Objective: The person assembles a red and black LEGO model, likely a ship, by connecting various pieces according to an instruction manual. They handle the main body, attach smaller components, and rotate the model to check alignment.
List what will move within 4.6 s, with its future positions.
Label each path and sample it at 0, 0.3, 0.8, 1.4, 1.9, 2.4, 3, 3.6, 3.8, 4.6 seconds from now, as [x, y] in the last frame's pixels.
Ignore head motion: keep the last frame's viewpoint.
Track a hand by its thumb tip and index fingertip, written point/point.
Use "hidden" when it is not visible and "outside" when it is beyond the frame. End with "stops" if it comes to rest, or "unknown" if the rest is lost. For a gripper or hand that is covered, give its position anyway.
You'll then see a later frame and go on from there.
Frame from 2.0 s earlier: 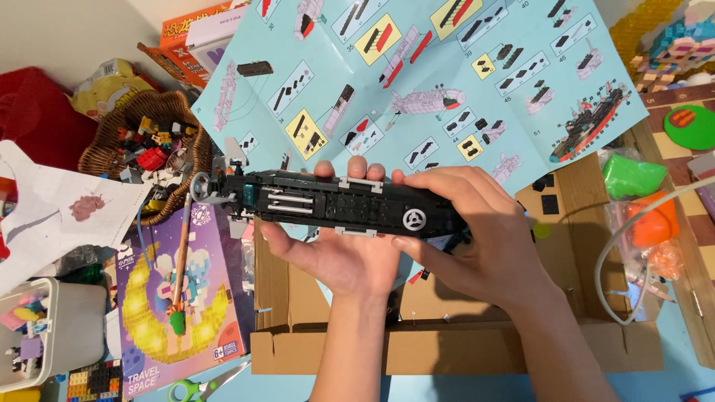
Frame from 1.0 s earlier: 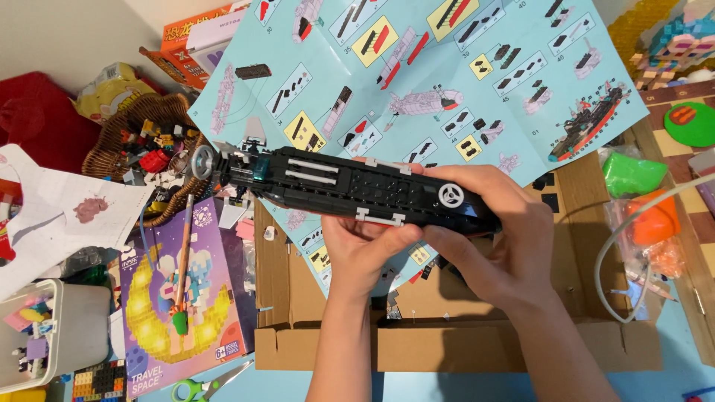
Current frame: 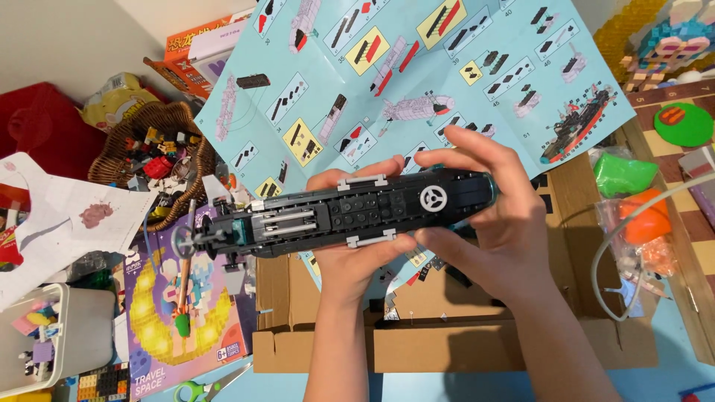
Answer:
black and red LEGO submarine model: [346, 216] [354, 213] [396, 208] [382, 191] [383, 188] [375, 192] [416, 198] [374, 194] [373, 195] [343, 204]
left hand: [409, 242]/[351, 185] [407, 252]/[362, 182] [337, 270]/[331, 183] [330, 188]/[325, 166] [334, 179]/[338, 159] [395, 197]/[368, 207] [438, 220]/[413, 178] [369, 199]/[350, 150] [358, 204]/[352, 158] [297, 178]/[309, 180]
right hand: [424, 228]/[451, 134] [433, 225]/[443, 168] [484, 216]/[482, 157] [461, 193]/[443, 173] [461, 185]/[455, 171] [431, 200]/[410, 182] [444, 209]/[420, 186] [450, 190]/[427, 159] [447, 180]/[467, 223] [430, 170]/[398, 190]

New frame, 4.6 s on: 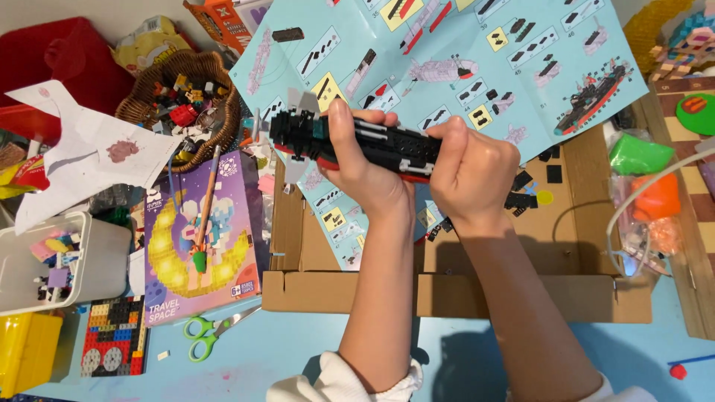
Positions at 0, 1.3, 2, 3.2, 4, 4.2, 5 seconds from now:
black and red LEGO submarine model: [374, 143] [392, 137] [443, 201] [458, 187] [427, 176] [439, 178] [465, 144]
left hand: [337, 110]/[344, 117] [439, 121]/[428, 131] [436, 157]/[434, 161] [463, 146]/[475, 186] [382, 125]/[445, 163] [392, 125]/[439, 177] [495, 171]/[476, 122]
right hand: [463, 114]/[425, 139] [499, 137]/[436, 128] [466, 155]/[418, 234] [478, 153]/[452, 180] [459, 132]/[412, 140] [482, 155]/[437, 160] [535, 114]/[474, 137]

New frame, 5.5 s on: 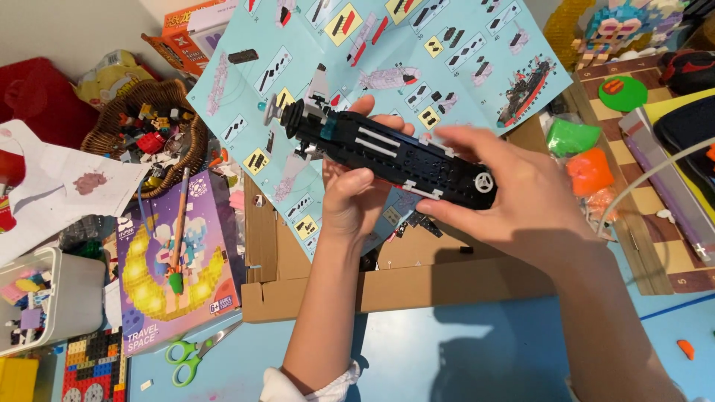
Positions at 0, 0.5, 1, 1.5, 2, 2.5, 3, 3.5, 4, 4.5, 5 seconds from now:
black and red LEGO submarine model: [391, 154] [360, 173] [351, 184] [349, 186] [350, 183] [358, 187] [383, 146] [480, 178] [506, 131] [512, 138] [446, 163]
left hand: [370, 173]/[371, 102] [273, 164]/[333, 129] [255, 174]/[327, 152] [255, 169]/[320, 153] [248, 173]/[304, 153] [258, 172]/[316, 153] [297, 147]/[334, 108] [422, 162]/[453, 145] [482, 168]/[480, 116] [485, 173]/[477, 163] [416, 146]/[449, 172]
right hand: [427, 210]/[440, 131] [393, 206]/[409, 164] [393, 220]/[406, 176] [389, 219]/[400, 175] [390, 209]/[402, 171] [387, 223]/[405, 182] [432, 175]/[477, 113] [523, 125]/[501, 89] [481, 135]/[508, 95] [479, 131]/[505, 94] [436, 139]/[472, 69]

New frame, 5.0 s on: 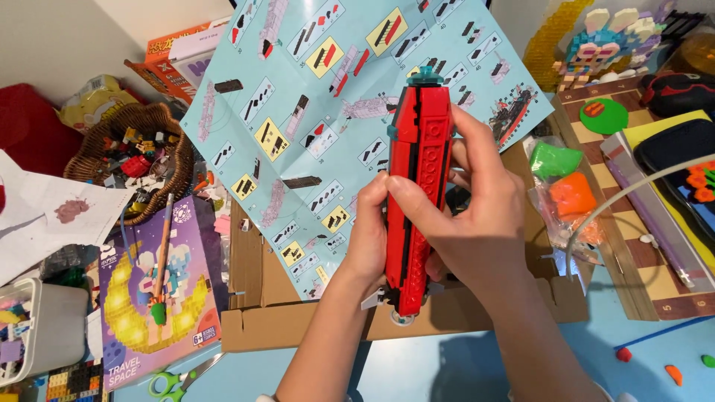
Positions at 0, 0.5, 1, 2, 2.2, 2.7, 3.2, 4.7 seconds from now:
black and red LEGO submarine model: [416, 195] [352, 166] [332, 238] [357, 256] [367, 248] [369, 239] [360, 228] [374, 178]
small black LEGO subassembly: hidden hidden hidden [403, 221] [399, 191] hidden hidden hidden
left hand: [388, 175]/[422, 200] [358, 180]/[346, 191] [346, 258]/[318, 225] [362, 276]/[350, 236] [372, 270]/[363, 229] [385, 255]/[376, 223] [305, 238]/[284, 167] [318, 244]/[315, 208]
right hand: [400, 177]/[433, 108] [445, 200]/[433, 164] [444, 258]/[443, 242] [401, 231]/[402, 217] [401, 203]/[399, 183] [383, 238]/[368, 209] [386, 251]/[371, 206] [399, 212]/[408, 168]

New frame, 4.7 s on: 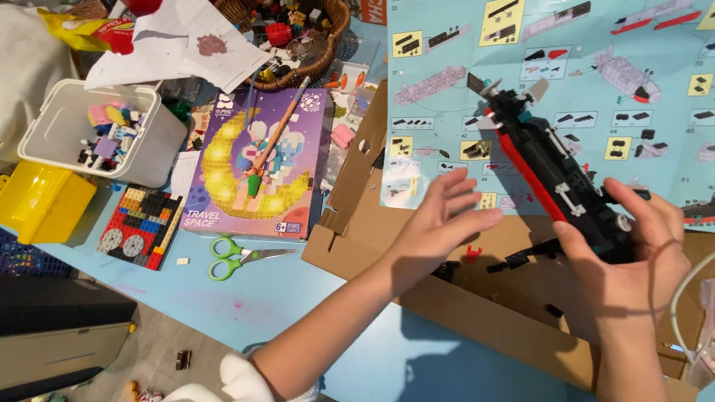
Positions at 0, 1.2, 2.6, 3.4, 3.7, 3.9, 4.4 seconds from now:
black and red LEGO submarine model: [555, 173] [448, 195] [334, 144] [349, 150] [367, 157] [382, 160] [406, 164]
small black LEGO subassembly: hidden [530, 216] hidden [517, 180] [532, 206] [529, 215] [522, 223]
left hand: [494, 213]/[468, 170] [396, 153]/[464, 173] [289, 118]/[340, 124] [311, 121]/[362, 130] [331, 120]/[384, 139] [349, 121]/[403, 145] [380, 133]/[431, 167]
right hand: [563, 223]/[610, 182] [547, 225]/[539, 211] [462, 216]/[492, 166] [471, 224]/[501, 176] [494, 246]/[513, 199] [497, 249]/[513, 208] [496, 252]/[503, 217]

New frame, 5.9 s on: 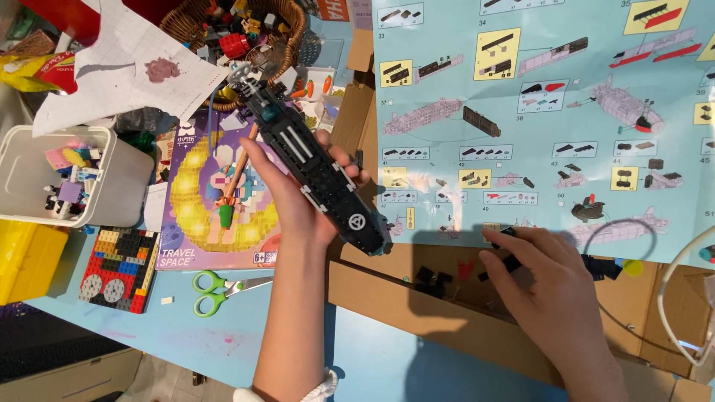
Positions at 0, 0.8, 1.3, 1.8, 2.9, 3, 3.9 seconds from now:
black and red LEGO submarine model: [315, 165] [303, 171] [304, 171] [310, 171] [323, 187] stops
small black LEGO subassembly: [508, 232] [508, 233] [506, 234] [506, 234] [649, 220] [657, 220] [637, 223]
left hand: [241, 145]/[326, 145] [244, 143]/[316, 157] [249, 140]/[315, 154] [254, 136]/[320, 155] [294, 158]/[324, 163] [296, 157]/[326, 161] [290, 151]/[334, 165]
right hand: [491, 257]/[488, 229] [495, 250]/[488, 231] [492, 252]/[485, 234] [495, 252]/[486, 235] [637, 236]/[618, 208] [644, 238]/[626, 213] [626, 237]/[602, 221]

